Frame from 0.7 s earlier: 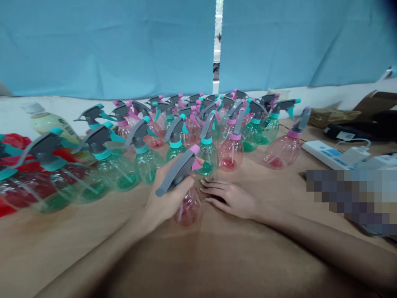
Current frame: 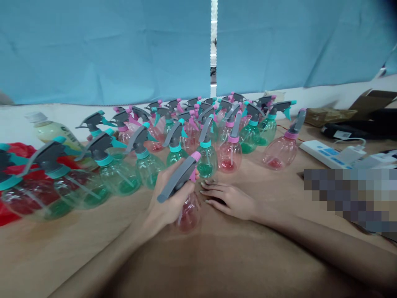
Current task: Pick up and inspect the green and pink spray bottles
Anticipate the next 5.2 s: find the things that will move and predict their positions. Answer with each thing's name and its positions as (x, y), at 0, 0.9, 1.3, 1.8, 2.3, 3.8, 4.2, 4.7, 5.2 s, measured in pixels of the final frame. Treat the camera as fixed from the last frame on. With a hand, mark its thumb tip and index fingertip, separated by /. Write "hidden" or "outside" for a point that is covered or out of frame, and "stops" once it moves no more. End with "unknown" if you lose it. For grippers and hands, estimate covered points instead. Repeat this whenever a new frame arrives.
pink spray bottle with grey head: (187, 197) (194, 193) (252, 176) (263, 156) (257, 143) stops
pink spray bottle with grey head: (283, 147) (283, 147) (283, 147) (283, 147) (283, 147) (287, 160) (245, 187) (186, 204) (183, 204)
left hand: (190, 181)/(193, 181) (196, 176)/(202, 169) (264, 164)/(266, 153) (263, 168)/(256, 149) (232, 192)/(233, 185) (288, 164)/(277, 155) (270, 180)/(261, 151) (189, 190)/(201, 174) (184, 193)/(202, 175)
right hand: (210, 203)/(200, 195) (219, 218)/(211, 190) (247, 205)/(246, 176) (260, 167)/(264, 150) (256, 151)/(263, 142) (288, 166)/(292, 155) (239, 217)/(239, 186) (190, 234)/(190, 199) (206, 210)/(198, 192)

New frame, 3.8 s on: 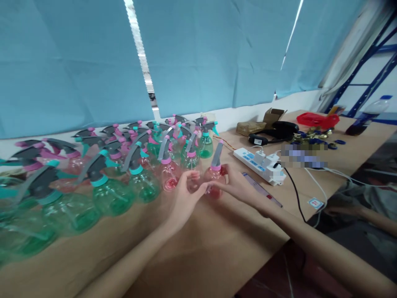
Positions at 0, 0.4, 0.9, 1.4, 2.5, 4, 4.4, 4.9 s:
pink spray bottle with grey head: (215, 175) (171, 214) (109, 251) (95, 257) hidden (105, 251) stops
left hand: (205, 184)/(199, 175) (180, 206)/(174, 179) (101, 239)/(113, 217) (92, 244)/(114, 217) unknown
right hand: (210, 183)/(217, 171) (158, 250)/(166, 214) (108, 290)/(119, 242) (143, 247)/(137, 228) (144, 243)/(137, 231) stops

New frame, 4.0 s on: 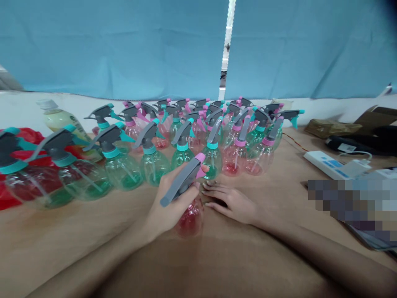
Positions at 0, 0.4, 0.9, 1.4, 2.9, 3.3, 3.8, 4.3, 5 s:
left hand: (196, 183)/(202, 176) (196, 183)/(200, 180) (197, 183)/(204, 175) (195, 183)/(199, 182) (197, 185)/(203, 180) (197, 185)/(203, 178) (198, 185)/(204, 178) (193, 187)/(205, 181) (193, 185)/(194, 187)

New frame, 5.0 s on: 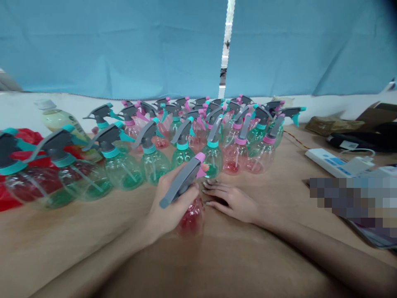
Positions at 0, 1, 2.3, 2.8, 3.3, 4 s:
left hand: (194, 185)/(195, 186) (200, 186)/(208, 164) (199, 184)/(203, 176) (200, 184)/(201, 184) (195, 189)/(203, 176) (195, 189)/(204, 176)

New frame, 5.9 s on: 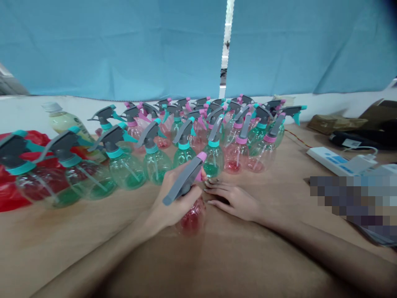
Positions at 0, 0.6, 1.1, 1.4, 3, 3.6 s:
pink spray bottle with grey head: (192, 199) (193, 199) (215, 196) (270, 187) hidden (289, 152)
left hand: (198, 187)/(206, 182) (200, 183)/(202, 179) (224, 179)/(228, 169) (288, 177)/(288, 162) (273, 196)/(281, 189) (229, 207)/(237, 201)
right hand: (212, 205)/(204, 194) (214, 202)/(205, 192) (226, 234)/(218, 188) (258, 219)/(259, 182) unknown

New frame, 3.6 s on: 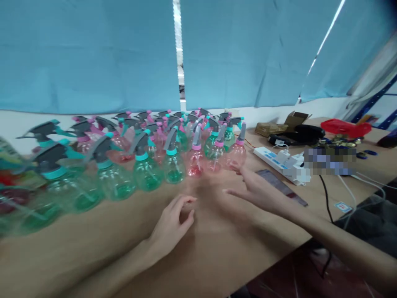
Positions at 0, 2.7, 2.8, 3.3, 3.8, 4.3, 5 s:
green spray bottle with grey head: hidden hidden (77, 267) (146, 227) (149, 214) (135, 211) (136, 209)
right hand: (227, 191)/(228, 166) outside/(93, 232) outside/(103, 228) (149, 266)/(151, 208) (145, 258)/(155, 194) (178, 221)/(170, 204) (179, 218)/(170, 202)

